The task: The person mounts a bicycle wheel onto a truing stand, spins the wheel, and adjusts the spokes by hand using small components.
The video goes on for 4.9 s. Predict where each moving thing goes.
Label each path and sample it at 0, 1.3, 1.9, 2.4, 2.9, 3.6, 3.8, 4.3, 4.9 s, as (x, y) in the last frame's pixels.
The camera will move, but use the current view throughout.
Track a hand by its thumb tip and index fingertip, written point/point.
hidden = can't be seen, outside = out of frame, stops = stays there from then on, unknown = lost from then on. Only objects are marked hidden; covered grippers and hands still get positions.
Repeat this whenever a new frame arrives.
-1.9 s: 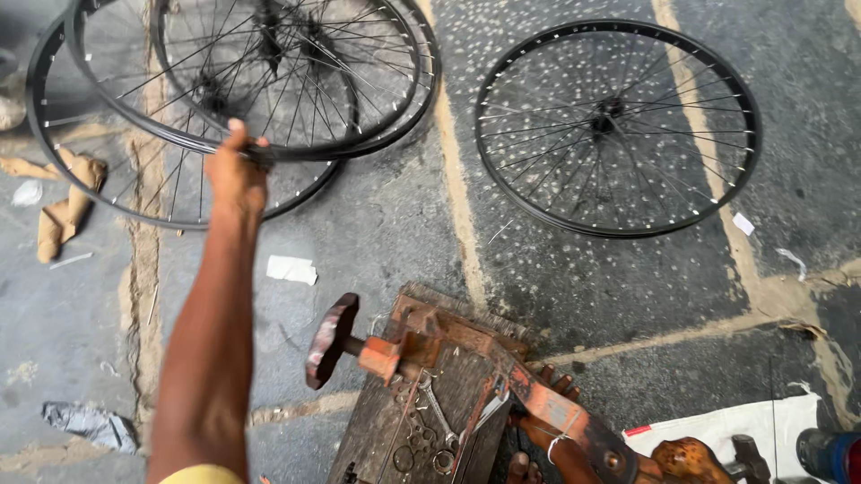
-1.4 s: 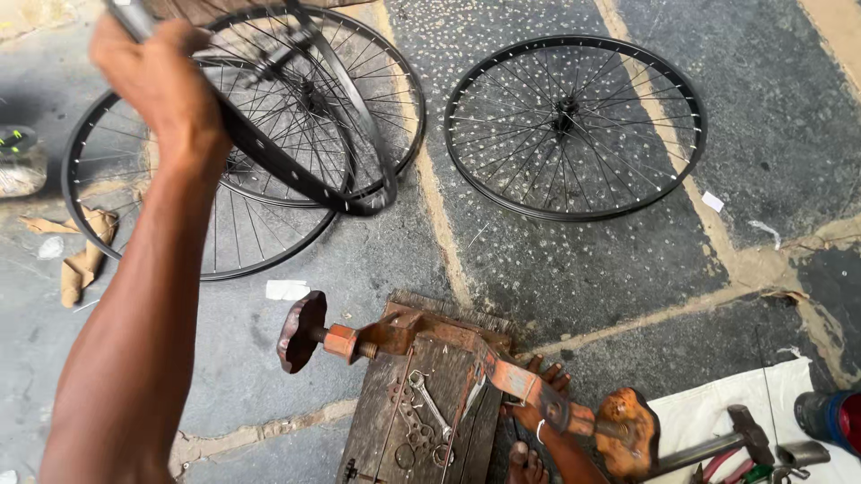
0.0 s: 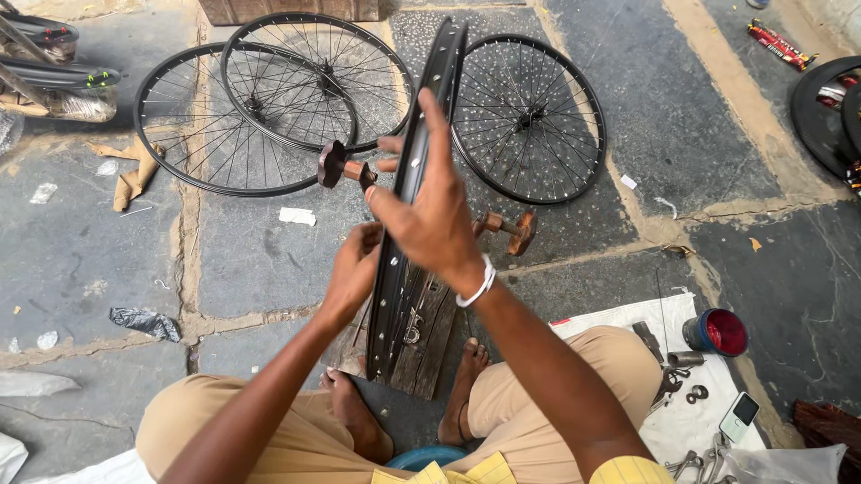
dark brown lobed screw knob: (331, 164) (331, 164) (331, 164) (331, 164) (331, 164) (331, 164) (316, 174) (323, 160) (323, 149)
rusty orange lobed screw knob: (522, 233) (522, 233) (528, 233) (526, 234) (522, 235) (522, 234) (500, 230) (488, 216) (502, 208)
left hand: (383, 234)/(380, 231) (408, 232)/(405, 203) (407, 231)/(406, 215) (399, 219)/(402, 215) (390, 216)/(398, 221) (401, 233)/(402, 222) (361, 209)/(346, 179) (358, 184)/(363, 155) (342, 116)/(336, 107)
right hand: (380, 190)/(435, 94) (559, 200)/(563, 191) (538, 215)/(541, 200) (566, 196)/(524, 217) (557, 207)/(515, 231) (568, 213)/(529, 245) (530, 204)/(529, 234) (439, 196)/(462, 176) (480, 191)/(489, 174)

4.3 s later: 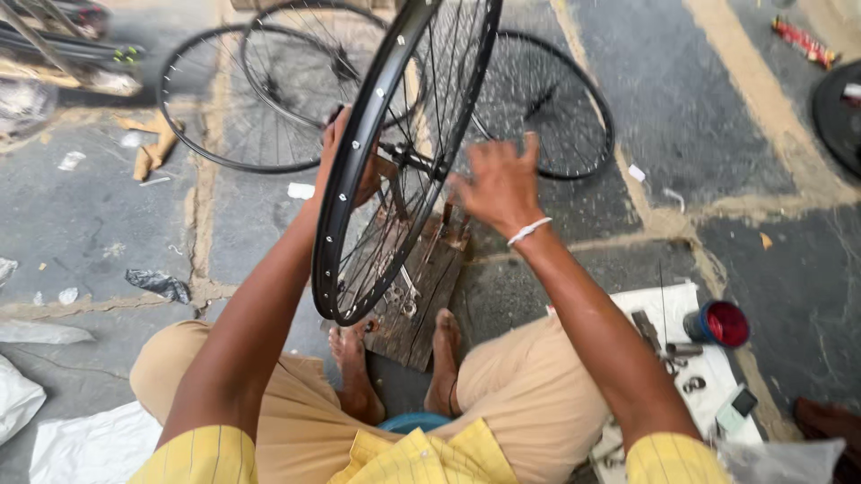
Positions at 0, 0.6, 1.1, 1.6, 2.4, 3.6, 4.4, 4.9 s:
black spoked bicycle wheel: (412, 159) (412, 159) (412, 159) (412, 159) (412, 159) (430, 144) (431, 135) (431, 135)
rusty orange lobed screw knob: (500, 195) (516, 188) (515, 201) (523, 197) (523, 191) (523, 174) (524, 188) (524, 185)
left hand: (369, 150)/(378, 119) (359, 76)/(353, 65) (304, 83)/(304, 91) (332, 103)/(331, 82) (377, 94)/(351, 104) (347, 81)/(353, 94) (374, 63)/(352, 78) (346, 73)/(346, 96)
right hand: (452, 170)/(478, 150) (495, 167)/(506, 151) (545, 147)/(548, 148) (540, 140)/(531, 162) (508, 191)/(521, 181) (508, 50)/(516, 11) (510, 208)/(523, 186) (502, 186)/(520, 171)

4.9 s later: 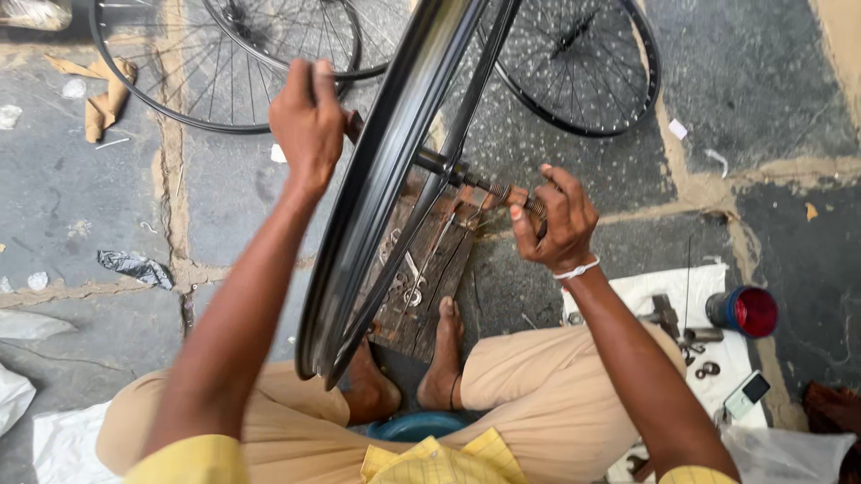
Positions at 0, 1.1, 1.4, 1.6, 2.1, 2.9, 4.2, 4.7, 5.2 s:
dark brown lobed screw knob: (327, 114) (334, 90) (326, 106) (336, 101) (320, 125) (300, 127) stops
round metal spoke key: (413, 297) (413, 297) (413, 297) (413, 297) (413, 297) (413, 297) hidden hidden (382, 319)
left hand: (322, 67)/(326, 93) (326, 70)/(331, 81) (354, 48)/(338, 73) (350, 68)/(337, 102) (360, 85)/(333, 111) (275, 184)/(274, 178) (357, 348)/(349, 340) (357, 344)/(351, 344) (355, 371)/(324, 333)
right hand: (518, 204)/(540, 187) (528, 196)/(542, 187) (521, 197)/(541, 187) (541, 179)/(543, 185) (520, 211)/(539, 196) (435, 288)/(434, 267) (395, 264)/(424, 285) (397, 264)/(424, 288) (388, 351)/(393, 320)

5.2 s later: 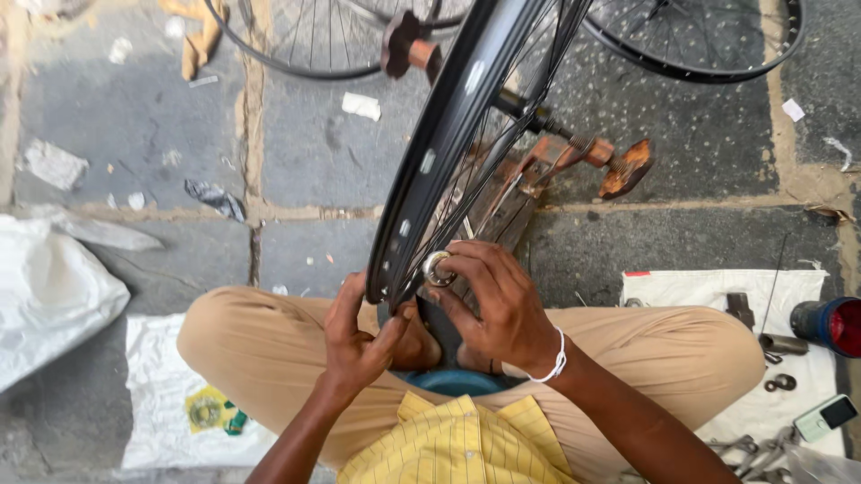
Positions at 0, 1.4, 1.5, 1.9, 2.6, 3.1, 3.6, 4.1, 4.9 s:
black spoked bicycle wheel: (504, 101) (530, 135) (528, 135) (524, 133) (526, 140) (523, 131) (530, 143) (525, 135) (518, 133)
round metal spoke key: (437, 268) hidden hidden hidden hidden hidden hidden (501, 210) hidden
left hand: (407, 308)/(383, 267) (433, 277)/(400, 217) (432, 273)/(399, 220) (442, 276)/(406, 193) (458, 252)/(422, 166) (447, 272)/(416, 185) (451, 267)/(401, 188) (460, 311)/(397, 189) (452, 276)/(403, 197)
right hand: (440, 296)/(449, 265) (453, 251)/(407, 199) (431, 245)/(423, 201) (435, 250)/(439, 222) (438, 259)/(463, 206) (450, 198)/(456, 166) (412, 220)/(444, 174) (499, 244)/(530, 215) (432, 252)/(462, 216)

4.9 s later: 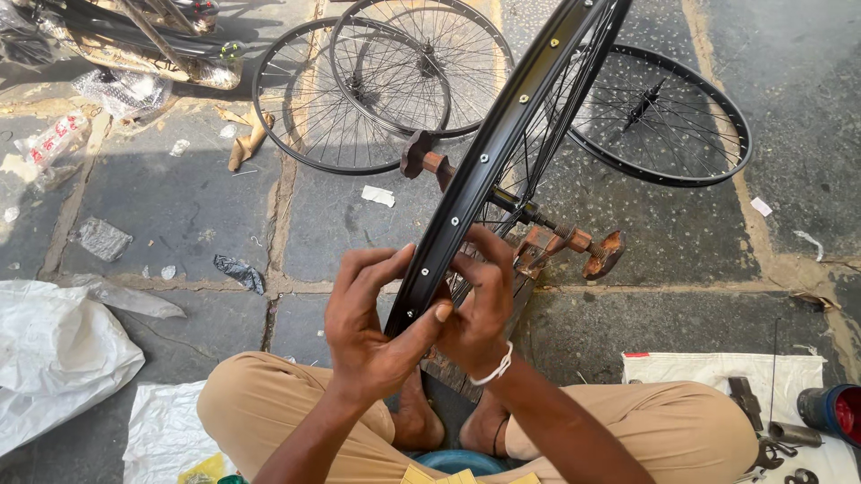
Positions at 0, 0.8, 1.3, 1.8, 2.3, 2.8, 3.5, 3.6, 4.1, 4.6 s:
black spoked bicycle wheel: (500, 198) (497, 197) (502, 200) (507, 204) (488, 217) (492, 192) (497, 184) (497, 186) (486, 180) (489, 182)
left hand: (447, 305)/(410, 239) (444, 300)/(400, 226) (447, 302)/(415, 228) (448, 305)/(421, 249) (444, 276)/(417, 186) (321, 316)/(345, 318) (427, 345)/(420, 338) (425, 348)/(419, 347) (391, 340)/(372, 314) (435, 299)/(410, 271)
right hand: (431, 285)/(456, 258) (443, 278)/(448, 246) (444, 270)/(455, 243) (429, 274)/(438, 249) (455, 254)/(467, 229) (470, 309)/(493, 328) (466, 295)/(483, 319) stops

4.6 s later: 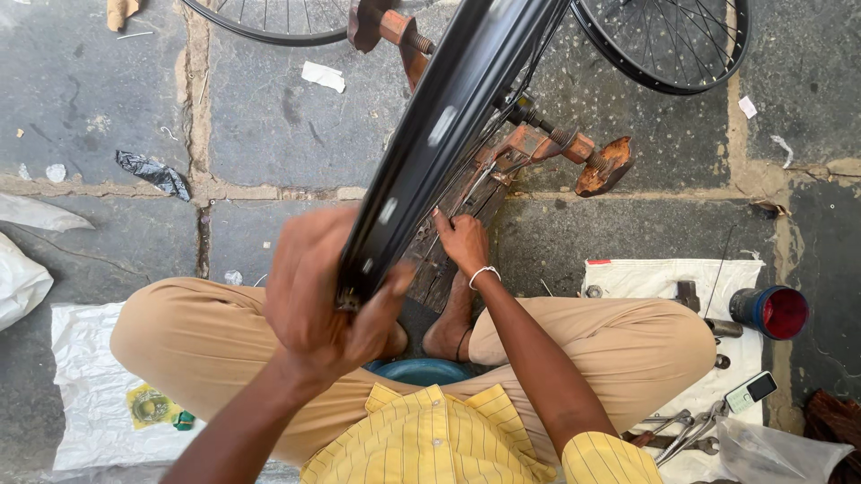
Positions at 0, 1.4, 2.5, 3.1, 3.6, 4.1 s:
black spoked bicycle wheel: (482, 87) (501, 124) (492, 120) (501, 131) (492, 89) (489, 85)
left hand: (406, 265)/(370, 233) (420, 299)/(372, 223) (430, 301)/(389, 212) (443, 297)/(403, 200) (334, 316)/(347, 260) (361, 278)/(366, 262)
right hand: (436, 214)/(455, 242) (401, 252)/(408, 202) (417, 259)/(416, 218) (413, 297)/(446, 241) (507, 201)/(499, 193) (435, 219)/(460, 243)

